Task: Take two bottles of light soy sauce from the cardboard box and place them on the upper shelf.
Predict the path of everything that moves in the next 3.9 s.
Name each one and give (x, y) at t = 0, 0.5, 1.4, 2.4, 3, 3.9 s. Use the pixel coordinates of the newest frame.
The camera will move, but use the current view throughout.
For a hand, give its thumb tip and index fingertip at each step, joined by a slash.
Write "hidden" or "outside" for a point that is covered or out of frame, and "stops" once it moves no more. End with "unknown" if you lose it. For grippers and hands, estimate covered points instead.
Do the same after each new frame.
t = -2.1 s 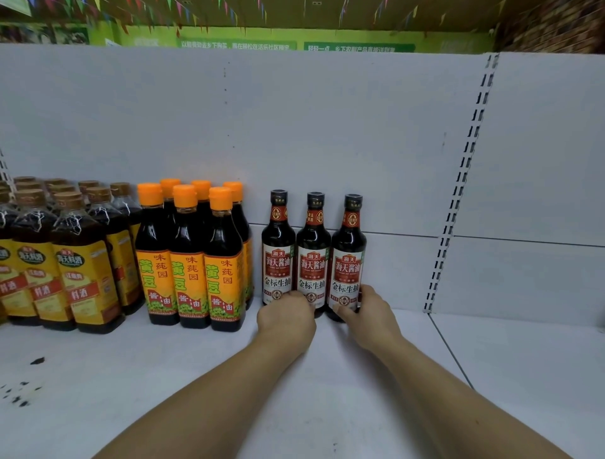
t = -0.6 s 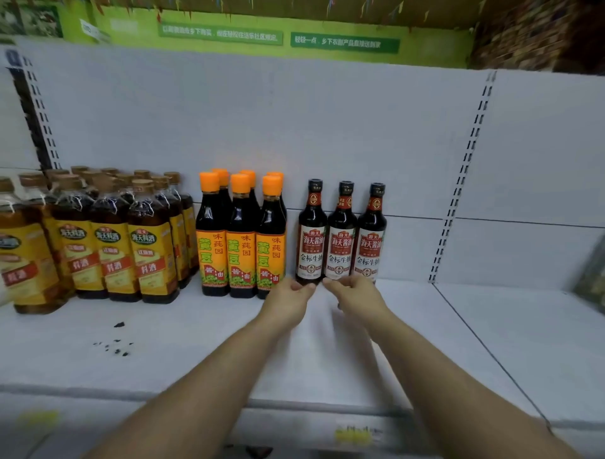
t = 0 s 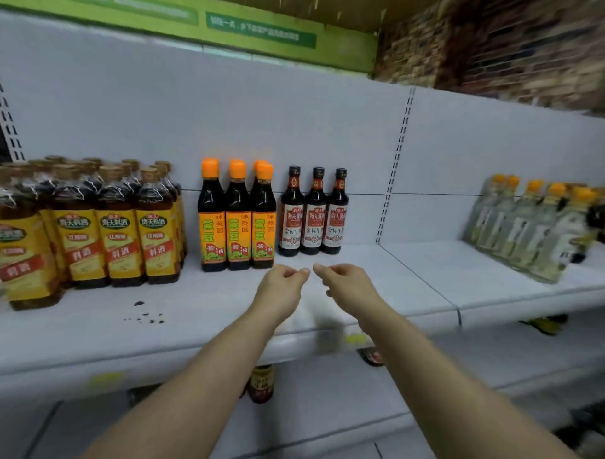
left hand: (305, 265)/(299, 273) (390, 296)/(385, 306) (603, 450)/outside outside outside outside
right hand: (315, 261)/(322, 272) (424, 299)/(422, 316) outside outside outside outside

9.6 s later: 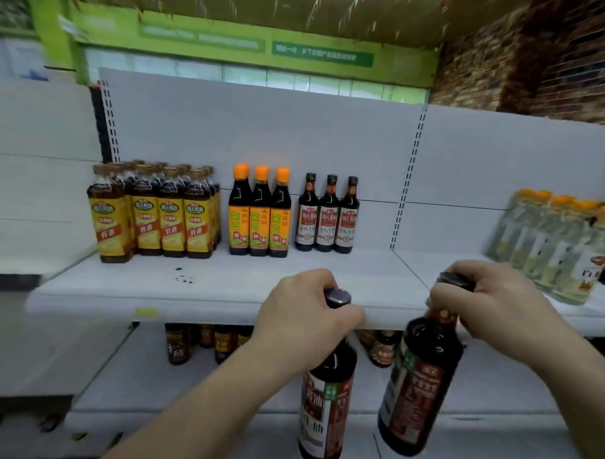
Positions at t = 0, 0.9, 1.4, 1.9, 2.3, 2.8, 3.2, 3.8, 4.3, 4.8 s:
light soy sauce bottle with red and white label: (327, 386) (352, 250) (337, 236) (339, 238) (340, 237) (343, 235) (345, 235) (343, 236) (335, 240) (336, 239)
light soy sauce bottle with red and white label: (424, 374) (406, 245) (383, 234) (376, 234) stops
left hand: (358, 307)/(339, 305) (359, 191)/(351, 197) (350, 188)/(338, 194) (351, 196)/(340, 197) (355, 198)/(341, 198) (352, 218)/(339, 210) (353, 218)/(340, 209) (353, 219)/(336, 210) (348, 255)/(323, 228) (347, 257)/(331, 239)
right hand: (428, 297)/(439, 307) (401, 196)/(402, 204) (376, 191)/(383, 198) (368, 197)/(375, 203) (369, 201)/(372, 204) (371, 219)/(377, 210) (378, 220)/(377, 218) (358, 253)/(374, 233) (362, 258)/(373, 243) (367, 256)/(373, 240)

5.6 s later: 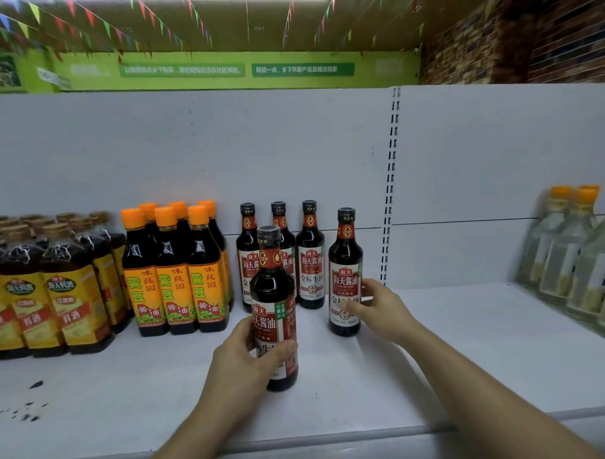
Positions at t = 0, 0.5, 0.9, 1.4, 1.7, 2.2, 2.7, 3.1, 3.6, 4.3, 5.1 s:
light soy sauce bottle with red and white label: (274, 312) (274, 312) (273, 311) (273, 310) (274, 310) (273, 310) (273, 311) (273, 312) (266, 311) (246, 298) (246, 280)
light soy sauce bottle with red and white label: (346, 274) (344, 264) (342, 258) stops
left hand: (290, 342)/(268, 311) (292, 343)/(269, 312) (292, 343)/(271, 318) (293, 344)/(272, 319) (292, 343)/(269, 315) (292, 349)/(273, 323) (291, 354)/(271, 323) (289, 355)/(275, 319) (269, 363)/(256, 320) (253, 343)/(240, 312) (250, 315)/(242, 301)
right hand: (341, 302)/(350, 281) (342, 288)/(354, 273) (340, 282)/(350, 268) (337, 278)/(346, 264) (337, 277)/(344, 264) (335, 275)/(345, 268) (291, 317)/(297, 304) (276, 343)/(288, 309) (274, 339)/(278, 309) (252, 323)/(257, 299) (252, 303)/(254, 290)

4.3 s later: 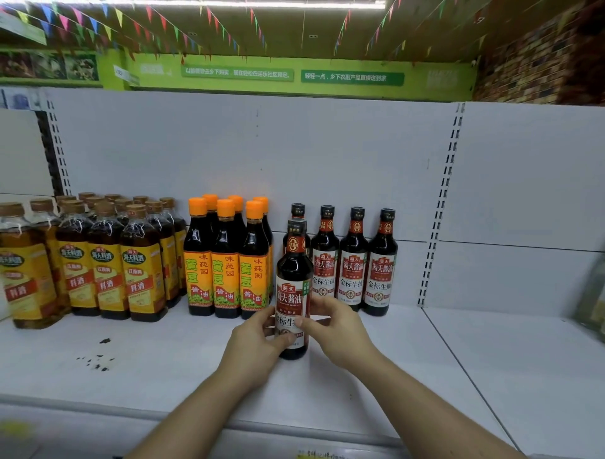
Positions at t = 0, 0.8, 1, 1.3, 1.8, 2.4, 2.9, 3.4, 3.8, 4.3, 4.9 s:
light soy sauce bottle with red and white label: (293, 292) (291, 275) (291, 274) stops
left hand: (294, 335)/(284, 305) (292, 310)/(284, 296) (292, 307)/(285, 295) (294, 305)/(286, 297) (294, 303)/(287, 294) (295, 304)/(285, 296) (275, 306)/(268, 304) (255, 313)/(255, 312) (212, 347)/(219, 348) (265, 449)/(270, 441) outside
right hand: (296, 317)/(300, 295) (294, 299)/(297, 286) (295, 296)/(296, 285) (296, 294)/(295, 284) (295, 292)/(295, 283) (296, 292)/(298, 285) (302, 297)/(304, 301) (285, 306)/(288, 312) (261, 329)/(272, 339) (336, 449)/outside outside

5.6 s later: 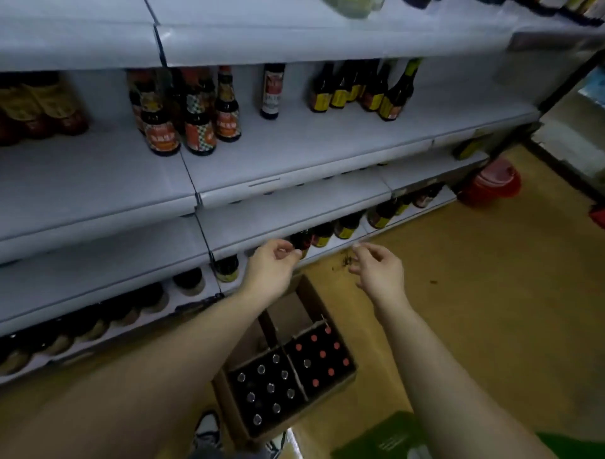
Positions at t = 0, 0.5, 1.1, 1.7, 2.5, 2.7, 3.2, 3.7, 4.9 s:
light soy sauce bottle with red and white label: (257, 419) (257, 419) (256, 418) (256, 417) (257, 420) (257, 421) (258, 419) (261, 417) outside
light soy sauce bottle with red and white label: (276, 408) (276, 408) (276, 408) (273, 408) (271, 410) (272, 411) (272, 412) (281, 402) (314, 420)
left hand: (299, 247)/(293, 245) (256, 316)/(253, 313) (256, 392)/(254, 391) (261, 421)/(258, 410) (260, 422)/(257, 410) (260, 422)/(257, 411) (261, 420)/(258, 412) (265, 419)/(263, 413) (284, 396)/(260, 389)
right hand: (357, 244)/(357, 246) (299, 330)/(302, 331) (277, 399)/(281, 398) (270, 415)/(274, 400) (271, 416)/(274, 408) (271, 416)/(274, 407) (273, 412)/(277, 406) (281, 404)/(286, 397) (313, 372)/(327, 358)

